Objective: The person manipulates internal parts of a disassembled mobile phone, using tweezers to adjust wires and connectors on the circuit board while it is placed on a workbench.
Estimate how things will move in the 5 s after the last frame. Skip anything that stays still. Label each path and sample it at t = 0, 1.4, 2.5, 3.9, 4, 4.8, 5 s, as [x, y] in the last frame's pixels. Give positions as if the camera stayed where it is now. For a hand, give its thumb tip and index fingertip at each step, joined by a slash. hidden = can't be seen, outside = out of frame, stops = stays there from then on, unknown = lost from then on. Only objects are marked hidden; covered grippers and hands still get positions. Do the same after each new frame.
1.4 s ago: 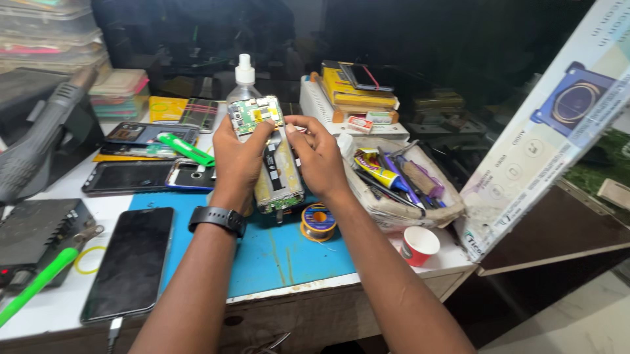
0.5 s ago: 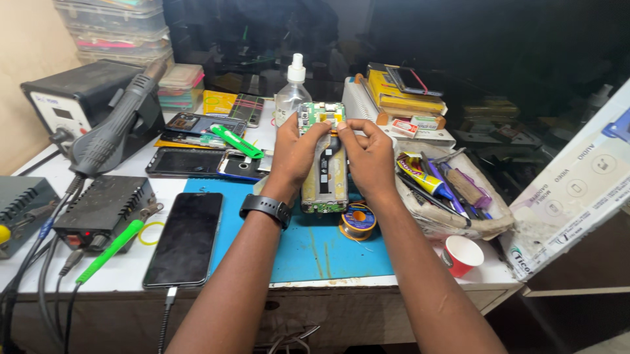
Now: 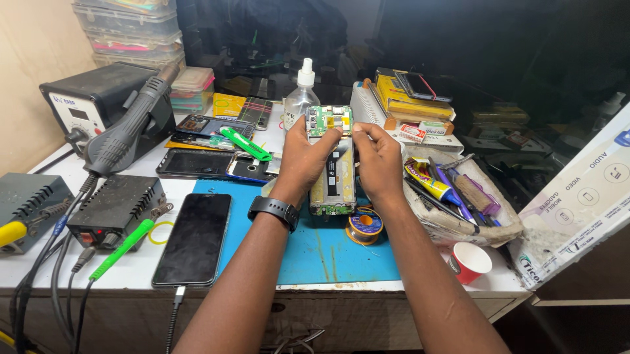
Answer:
disassembled phone with exposed green circuit board: [332, 160] [328, 151] [332, 155] [331, 158] [331, 157] [296, 142] [302, 131]
left hand: [338, 130]/[335, 121] [335, 121]/[332, 110] [333, 126]/[332, 112] [340, 128]/[329, 113] [340, 128]/[328, 113] [281, 113]/[262, 107] [277, 112]/[266, 107]
right hand: [355, 128]/[345, 127] [349, 128]/[344, 112] [350, 124]/[347, 120] [347, 130]/[345, 127] [346, 130]/[345, 126] [308, 177]/[316, 138] [326, 152]/[337, 123]

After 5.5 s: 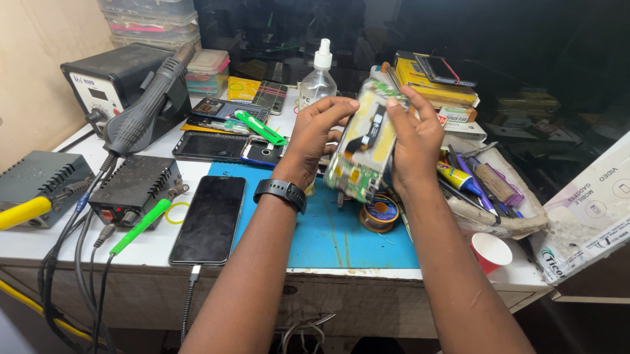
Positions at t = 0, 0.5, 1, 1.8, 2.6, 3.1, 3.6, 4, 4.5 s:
disassembled phone with exposed green circuit board: [367, 141] [356, 150] [355, 152] [350, 155] [351, 156] [372, 148] [385, 143] [364, 135] [292, 258]
left hand: [355, 105]/[358, 107] [348, 97]/[352, 101] [348, 97]/[350, 99] [344, 99]/[344, 102] [347, 101]/[347, 104] [310, 81]/[319, 95] [336, 85]/[349, 91] [370, 134]/[363, 100] [294, 261]/[270, 222]
right hand: [393, 103]/[400, 88] [372, 111]/[385, 93] [371, 112]/[383, 94] [364, 116]/[376, 98] [372, 111]/[378, 100] [390, 104]/[388, 98] [407, 99]/[401, 95] [417, 87]/[394, 80] [375, 192]/[376, 187]

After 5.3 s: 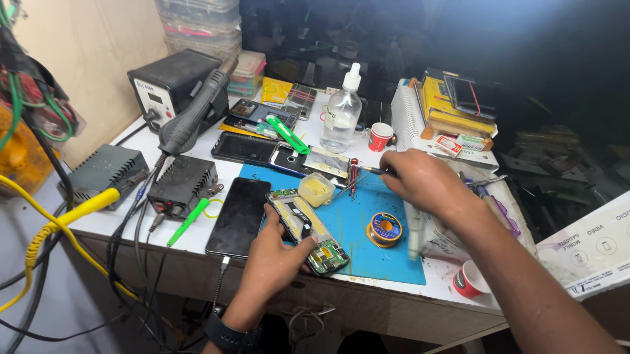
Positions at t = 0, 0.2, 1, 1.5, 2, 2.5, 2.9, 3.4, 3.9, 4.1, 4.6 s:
precision knife with black and copper handle: [380, 172] [384, 164] [327, 159] [380, 138] [302, 191] [385, 129] [368, 135] [373, 136] [375, 133] [373, 198] [371, 225]
small tub of yellow flux: [316, 190] [316, 190] [316, 181] [377, 165] [378, 165] [378, 165] [375, 170] [382, 171] [378, 168] stops
square tub lid with green label: hidden hidden hidden [314, 184] [309, 180] [383, 163] [374, 161] [382, 164] stops
left hand: [313, 240]/[263, 206] [312, 239]/[256, 199] [310, 241]/[261, 202] [310, 239]/[260, 202] [312, 237]/[261, 203] [309, 238]/[260, 203] [309, 236]/[262, 201] [308, 240]/[262, 204] [309, 249]/[276, 205] [312, 249]/[285, 210] [322, 282]/[324, 241]
right hand: [383, 180]/[386, 169] [383, 173]/[382, 161] [320, 200]/[335, 162] [380, 181]/[396, 145] [322, 192]/[322, 186] [390, 147]/[395, 143] [367, 169]/[383, 146] [380, 175]/[385, 151] [375, 144]/[386, 154] [373, 207]/[372, 196] [358, 227]/[354, 220]

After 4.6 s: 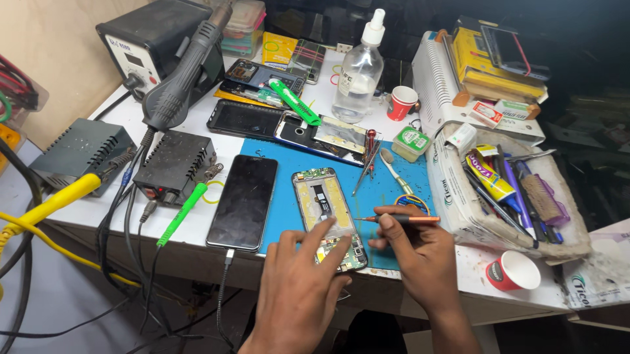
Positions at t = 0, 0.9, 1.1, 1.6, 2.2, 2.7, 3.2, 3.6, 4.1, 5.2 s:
precision knife with black and copper handle: [402, 219] [388, 245] [388, 242] [389, 243] [389, 241] [390, 242] [428, 173] [412, 177] stops
metal tweezers: [366, 170] [366, 170] [366, 170] [366, 170] [366, 170] [366, 170] [366, 170] [366, 170] [359, 181] [399, 256]
left hand: [345, 287]/[346, 239] [344, 269]/[352, 240] [342, 268]/[353, 243] [338, 272]/[354, 244] [348, 273]/[355, 248] [349, 274]/[356, 248] [343, 277]/[351, 249] [341, 278]/[350, 252] [345, 281]/[350, 252] [347, 278]/[352, 250]
right hand: [385, 221]/[379, 211] [362, 236]/[365, 230] [364, 233]/[366, 230] [364, 233]/[366, 228] [365, 236]/[366, 232] [365, 237]/[365, 230] [412, 183]/[433, 176] [483, 134]/[491, 124] [374, 187]/[359, 180] [365, 242]/[371, 235]

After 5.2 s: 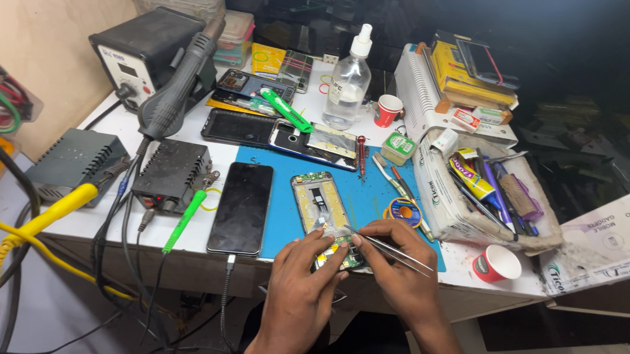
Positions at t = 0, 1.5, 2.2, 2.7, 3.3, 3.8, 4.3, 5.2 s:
metal tweezers: [392, 252] [376, 259] [375, 254] [374, 254] [375, 253] [375, 256] [373, 256] [482, 334]
right hand: [359, 240]/[364, 233] [354, 249]/[354, 233] [358, 247]/[357, 232] [356, 247]/[356, 233] [356, 249]/[356, 236] [353, 247]/[354, 233] [350, 248]/[350, 231] [476, 319]/[472, 318]

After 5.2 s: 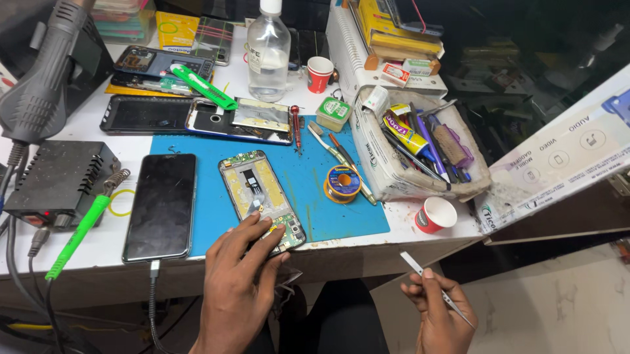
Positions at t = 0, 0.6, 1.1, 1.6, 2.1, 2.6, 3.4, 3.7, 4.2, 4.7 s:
metal tweezers: [436, 288] [407, 305] [326, 231] [319, 241] [314, 241] [319, 240] [320, 239] [320, 236] [324, 239] [320, 241]
right hand: [431, 275]/[427, 275] [399, 298]/[406, 288] [314, 226]/[310, 219] [310, 233]/[304, 229] [309, 236]/[301, 230] [312, 233]/[305, 228] stops

